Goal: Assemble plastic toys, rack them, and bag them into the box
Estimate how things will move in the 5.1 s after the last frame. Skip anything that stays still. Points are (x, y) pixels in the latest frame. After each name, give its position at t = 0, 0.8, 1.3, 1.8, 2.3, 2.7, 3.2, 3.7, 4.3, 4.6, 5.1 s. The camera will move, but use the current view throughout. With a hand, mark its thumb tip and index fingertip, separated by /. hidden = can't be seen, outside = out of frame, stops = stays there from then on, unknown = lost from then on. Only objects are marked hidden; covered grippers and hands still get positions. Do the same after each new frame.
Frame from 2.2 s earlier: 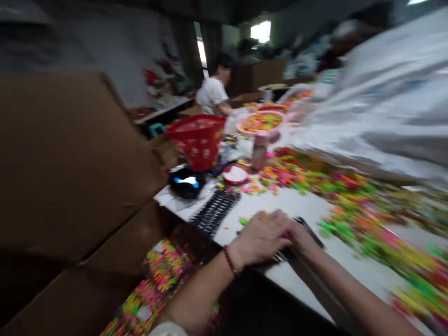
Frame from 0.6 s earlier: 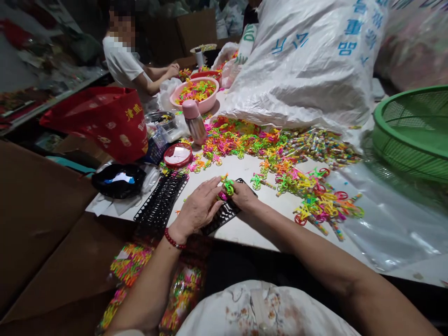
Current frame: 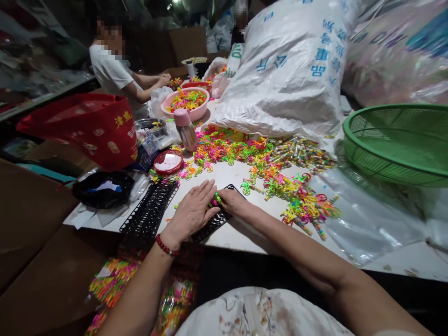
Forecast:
black slotted plastic rack: (214, 216) (217, 215) (217, 215) (217, 215) (217, 215) (229, 217) (226, 218) (223, 221) (229, 218) stops
green plastic toy: (248, 187) (226, 186) (220, 195) (221, 197) (221, 197) hidden hidden hidden hidden hidden hidden
yellow and red plastic toy: hidden hidden hidden hidden hidden (301, 188) (246, 191) (235, 199) stops
green plastic toy: hidden hidden hidden hidden hidden hidden hidden hidden hidden (289, 179) (263, 189)
left hand: (219, 209)/(219, 187) (218, 210)/(222, 191) (218, 209)/(220, 186) (222, 209)/(223, 187) (224, 210)/(224, 186) (233, 214)/(238, 194) (232, 215)/(237, 189) (235, 212)/(239, 186) (240, 212)/(242, 190) stops
right hand: (221, 201)/(217, 198) (223, 193)/(221, 194) (224, 199)/(216, 198) (272, 187)/(269, 185) (297, 191)/(304, 195) (297, 191)/(295, 194) (236, 195)/(238, 197) (238, 201)/(230, 200) (289, 190)/(283, 188) (279, 184)/(282, 176) (251, 192)/(251, 193)

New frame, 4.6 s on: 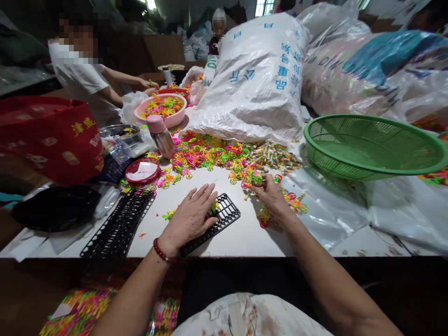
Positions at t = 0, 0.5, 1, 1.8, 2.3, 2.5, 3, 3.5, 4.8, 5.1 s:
green plastic toy: (259, 181) (236, 193) (219, 197) (218, 204) (218, 204) (218, 204) (218, 204) hidden hidden hidden
orange plastic toy: hidden hidden hidden hidden (249, 183) (249, 183) (229, 186) (220, 200) (223, 205) hidden
left hand: (217, 217)/(219, 195) (216, 218)/(218, 193) (217, 218)/(218, 189) (219, 215)/(223, 193) (220, 216)/(223, 193) (220, 216)/(223, 192) (217, 218)/(220, 196) (216, 222)/(219, 192) (225, 220)/(227, 192) (227, 220)/(230, 193)
right hand: (253, 187)/(255, 178) (227, 196)/(229, 197) (222, 202)/(214, 201) (255, 173)/(257, 176) (254, 167)/(253, 168) (251, 167)/(252, 173) (226, 193)/(225, 194) (222, 204)/(219, 207) (225, 202)/(225, 204) (229, 207)/(222, 207)

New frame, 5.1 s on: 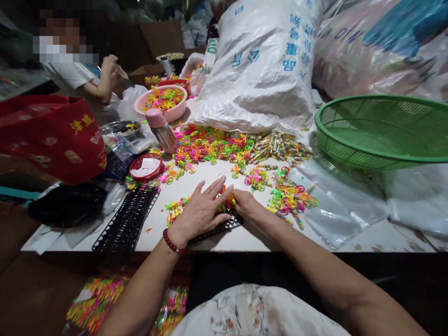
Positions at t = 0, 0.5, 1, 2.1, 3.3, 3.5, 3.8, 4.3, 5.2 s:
black slotted plastic rack: (212, 222) (213, 221) (213, 222) (212, 224) (220, 217) (218, 219) (218, 219) (217, 219) (226, 214)
yellow and green plastic toy: (238, 170) (238, 168) (240, 177) (239, 203) hidden hidden hidden hidden hidden
pink, yellow and green plastic toy: hidden hidden hidden hidden (255, 194) (241, 216) (236, 229) (222, 227) (205, 235)
left hand: (231, 215)/(234, 189) (236, 217)/(239, 191) (236, 216)/(239, 189) (240, 216)/(246, 190) (200, 225)/(195, 202) (183, 251)/(178, 228) (186, 250)/(179, 230) (192, 231)/(187, 215) (196, 223)/(198, 216)
right hand: (233, 202)/(226, 202) (245, 175)/(245, 176) (243, 182)/(241, 182) (237, 201)/(231, 199) (250, 204)/(252, 206) (238, 224)/(239, 226) (227, 237)/(229, 236) (211, 238)/(215, 237) (206, 239)/(201, 241)

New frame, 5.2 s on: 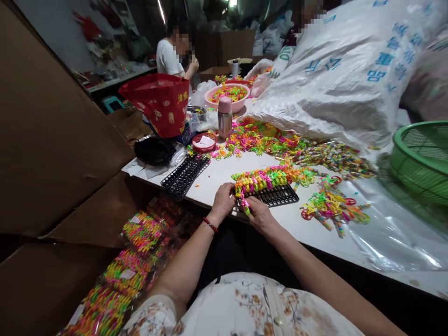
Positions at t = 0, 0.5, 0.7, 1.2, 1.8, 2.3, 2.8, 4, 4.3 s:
black slotted plastic rack: (266, 195) (270, 191) (275, 188) (276, 188) (277, 190) (277, 190) (281, 188) stops
red and yellow plastic toy: hidden hidden hidden hidden hidden (301, 206) (263, 198) hidden hidden
left hand: (235, 195)/(238, 190) (238, 192)/(239, 184) (239, 194)/(237, 186) (242, 193)/(243, 196) (238, 197)/(236, 192) (260, 206)/(267, 194) (256, 206)/(262, 189) (261, 208)/(272, 191) (261, 208)/(273, 193)
right hand: (244, 207)/(238, 207) (248, 202)/(243, 203) (248, 202)/(243, 203) (246, 204)/(243, 203) (299, 214)/(295, 211) (308, 213)/(303, 211) (256, 200)/(253, 201) (348, 220)/(347, 215) (350, 214)/(345, 210)

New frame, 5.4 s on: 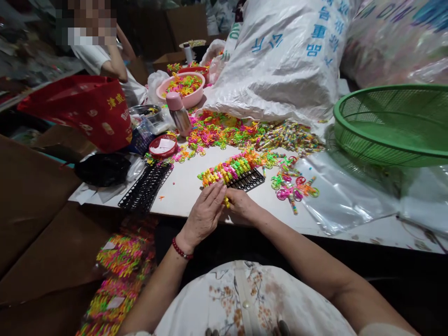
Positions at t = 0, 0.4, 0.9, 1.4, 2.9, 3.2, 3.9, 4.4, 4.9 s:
pink plastic toy: (287, 194) (287, 194) (286, 197) (234, 195) (230, 201) hidden hidden hidden hidden
green and pink plastic toy: (279, 182) (279, 182) (279, 182) (279, 182) (279, 182) (255, 201) (235, 195) (234, 195) (230, 193)
left hand: (221, 206)/(229, 188) (226, 207)/(231, 189) (229, 207)/(236, 191) (223, 205)/(233, 186) (231, 203)/(235, 185) (231, 203)/(238, 187) (231, 204)/(238, 184) (233, 201)/(241, 183) (232, 200)/(236, 182)
right hand: (223, 201)/(220, 202) (237, 201)/(235, 198) (292, 200)/(292, 201) (229, 198)/(229, 201) (266, 198)/(259, 194) (265, 202)/(260, 201) (231, 195)/(228, 197) (233, 195)/(227, 193) (228, 194)/(225, 195)

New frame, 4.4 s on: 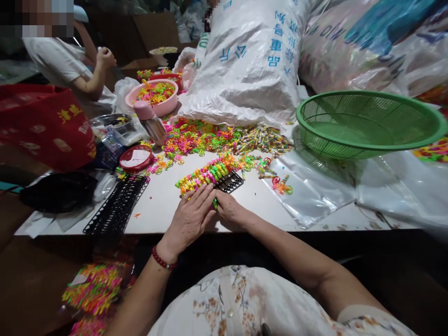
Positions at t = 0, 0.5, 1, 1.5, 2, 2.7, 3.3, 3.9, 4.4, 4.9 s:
orange, red and green plastic toy: (281, 186) (281, 186) (281, 186) (237, 191) (218, 196) hidden hidden hidden hidden hidden
green and red plastic toy: hidden hidden hidden (263, 170) (263, 170) (267, 168) (238, 186) (220, 193) (220, 196) (214, 205)
right hand: (215, 203)/(208, 201) (210, 202)/(207, 203) (291, 183)/(282, 179) (233, 194)/(232, 195) (214, 199)/(212, 202) (267, 171)/(264, 171) (225, 191)/(228, 190) (218, 197)/(216, 199) (218, 198)/(213, 197) (245, 174)/(245, 172)

